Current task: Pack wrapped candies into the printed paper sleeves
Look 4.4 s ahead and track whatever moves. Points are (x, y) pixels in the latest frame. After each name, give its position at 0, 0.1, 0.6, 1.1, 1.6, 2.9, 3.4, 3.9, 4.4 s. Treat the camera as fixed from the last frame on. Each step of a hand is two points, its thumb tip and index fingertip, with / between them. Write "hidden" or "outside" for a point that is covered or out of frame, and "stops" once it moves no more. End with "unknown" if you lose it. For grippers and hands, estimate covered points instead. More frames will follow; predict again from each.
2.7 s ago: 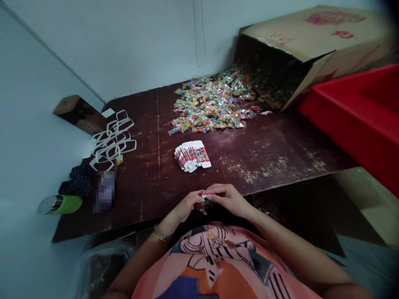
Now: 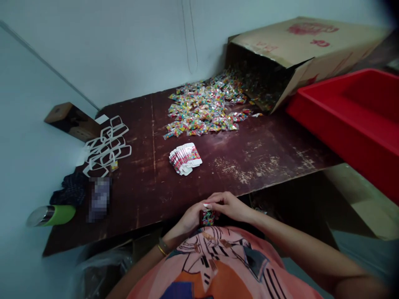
printed paper candy sleeve: (208, 216) (207, 214) (206, 212) (182, 214) (205, 192) (201, 198) (229, 203) hidden hidden
printed paper candy sleeve: (193, 154) (193, 154) (193, 154) (193, 154) (193, 154) (193, 154) (193, 154) (189, 154) (192, 196)
clear packet of colorful candies: hidden hidden hidden (228, 141) (215, 181) hidden hidden hidden hidden
left hand: (209, 207)/(217, 205) (207, 209)/(216, 202) (207, 213)/(210, 196) (182, 220)/(186, 210) (210, 203)/(210, 192) (203, 194)/(209, 192) (209, 202)/(214, 192) (197, 195)/(202, 193) (199, 195)/(201, 190)
right hand: (208, 204)/(206, 210) (207, 206)/(203, 206) (212, 207)/(202, 204) (229, 142)/(228, 137) (211, 185)/(216, 185) (206, 192)/(199, 192) (229, 195)/(222, 195) (192, 160)/(187, 154) (198, 196)/(192, 188)

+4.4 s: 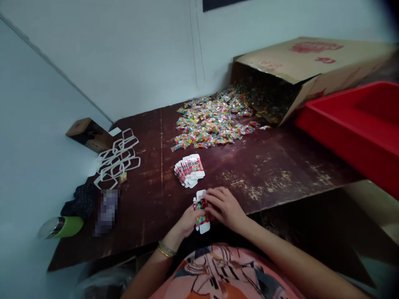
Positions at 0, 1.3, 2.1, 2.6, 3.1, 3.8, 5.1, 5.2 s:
printed paper candy sleeve: (201, 213) (221, 229) (221, 233) (208, 231) (191, 208) (210, 213) (216, 224) (240, 220)
left hand: (209, 212)/(210, 206) (215, 211)/(228, 226) (217, 227)/(227, 224) (211, 221)/(211, 215) (195, 211)/(198, 208) (217, 218)/(215, 209) (220, 222)/(224, 213) (218, 219)/(221, 206)
right hand: (207, 213)/(201, 204) (226, 221)/(225, 209) (218, 219)/(214, 220) (236, 150)/(232, 146) (241, 164)/(238, 157) (220, 201)/(219, 199) (224, 213)/(215, 208) (245, 208)/(235, 205)

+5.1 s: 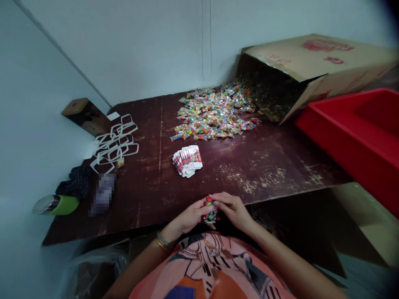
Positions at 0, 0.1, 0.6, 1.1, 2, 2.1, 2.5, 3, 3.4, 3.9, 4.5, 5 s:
printed paper candy sleeve: (210, 211) (235, 208) hidden hidden hidden hidden hidden hidden hidden hidden hidden hidden
printed paper candy sleeve: hidden hidden (205, 160) (210, 177) (208, 201) (211, 202) (211, 201) (208, 211) (215, 217) (206, 224) (202, 224) (177, 214)
left hand: (214, 210)/(219, 202) (212, 207)/(216, 196) (198, 174)/(202, 163) (211, 182)/(217, 181) (221, 208)/(221, 203) (218, 205)/(220, 201) (217, 207)/(218, 192) (220, 214)/(217, 205) (224, 231)/(225, 223) (205, 216)/(215, 217) (203, 224)/(208, 208) (177, 224)/(178, 217)
right hand: (219, 202)/(211, 197) (239, 198)/(230, 195) (205, 165)/(201, 156) (214, 195)/(208, 189) (211, 198)/(210, 196) (215, 199)/(216, 199) (216, 200)/(214, 198) (215, 204)/(215, 195) (218, 212)/(217, 211) (209, 210)/(208, 220) (209, 222)/(198, 217) (230, 139)/(227, 135)

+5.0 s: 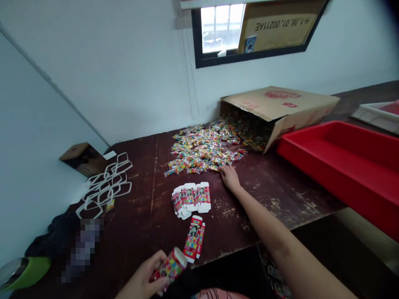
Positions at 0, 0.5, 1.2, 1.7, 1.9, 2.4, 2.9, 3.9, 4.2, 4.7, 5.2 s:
printed paper candy sleeve: (170, 268) (206, 237) (203, 246) (200, 253) (201, 253) (197, 254) (198, 262) hidden hidden hidden hidden
printed paper candy sleeve: (194, 238) (194, 238) (194, 238) (194, 238) (194, 238) (194, 238) (194, 238) (198, 256) (201, 246) (200, 248) (200, 270)
clear packet of colorful candies: (221, 169) (220, 226) hidden hidden hidden hidden hidden hidden hidden hidden hidden
left hand: (169, 284)/(171, 273) (212, 248)/(211, 234) (210, 259)/(210, 240) (195, 236)/(209, 248) (197, 236)/(209, 247) (198, 249)/(207, 249) (199, 255)/(207, 248) (180, 246)/(181, 245) (197, 248)/(202, 234) (207, 254)/(211, 244) (216, 268)/(215, 266)
right hand: (221, 171)/(218, 167) (224, 222)/(222, 215) (212, 240)/(206, 232) (209, 239)/(205, 232) (208, 241)/(206, 239) (202, 252)/(193, 251) (205, 251)/(197, 245) (209, 262)/(201, 258) (208, 227)/(204, 226) (217, 234)/(213, 222) (207, 257)/(208, 255)

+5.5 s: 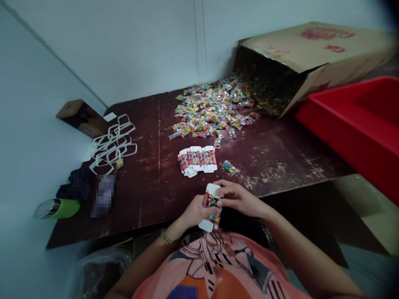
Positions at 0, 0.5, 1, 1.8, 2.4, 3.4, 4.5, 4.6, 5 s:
printed paper candy sleeve: (211, 208) (215, 217) (213, 220) (202, 217) (210, 200) (208, 204) hidden hidden hidden
printed paper candy sleeve: hidden hidden hidden hidden hidden hidden (204, 170) (200, 192) (205, 207)
printed paper candy sleeve: hidden hidden hidden hidden hidden hidden (205, 160) (207, 171) (207, 171)
clear packet of colorful candies: (229, 167) (229, 167) (229, 167) (228, 166) (217, 191) hidden hidden hidden hidden
left hand: (221, 214)/(216, 213) (214, 208)/(225, 214) (214, 211)/(223, 214) (204, 215)/(204, 207) (214, 212)/(214, 202) (208, 199)/(216, 195) (193, 182)/(205, 183) (200, 188)/(204, 185) (214, 213)/(213, 208)
right hand: (218, 205)/(219, 207) (221, 203)/(220, 203) (213, 205)/(216, 216) (226, 181)/(222, 170) (220, 189)/(219, 189) (212, 195)/(206, 192) (209, 181)/(204, 177) (206, 198)/(199, 193) (207, 204)/(210, 204)

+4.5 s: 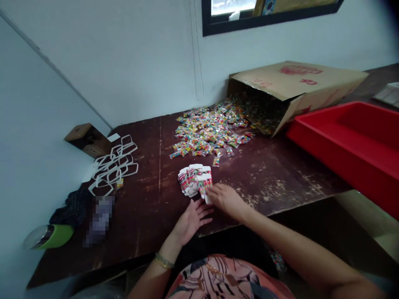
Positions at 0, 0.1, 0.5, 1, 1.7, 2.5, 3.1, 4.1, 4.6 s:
printed paper candy sleeve: (205, 188) (202, 212) (208, 228) (213, 235) (219, 243) (208, 242) (206, 215) (208, 219) (210, 217)
printed paper candy sleeve: (206, 179) (209, 190) stops
left hand: (195, 201)/(207, 202) (202, 208)/(206, 204) (218, 236)/(216, 230) (210, 219)/(222, 228) (218, 237)/(228, 239) (212, 241)/(214, 227) (212, 219)/(212, 212) (202, 209)/(214, 219) (212, 221)/(216, 214)
right hand: (211, 200)/(205, 195) (209, 218)/(201, 213) (210, 226)/(213, 225) (219, 225)/(218, 216) (216, 240)/(211, 236) (214, 173)/(210, 170) (219, 178)/(215, 167) (215, 211)/(214, 207) (211, 219)/(206, 216)

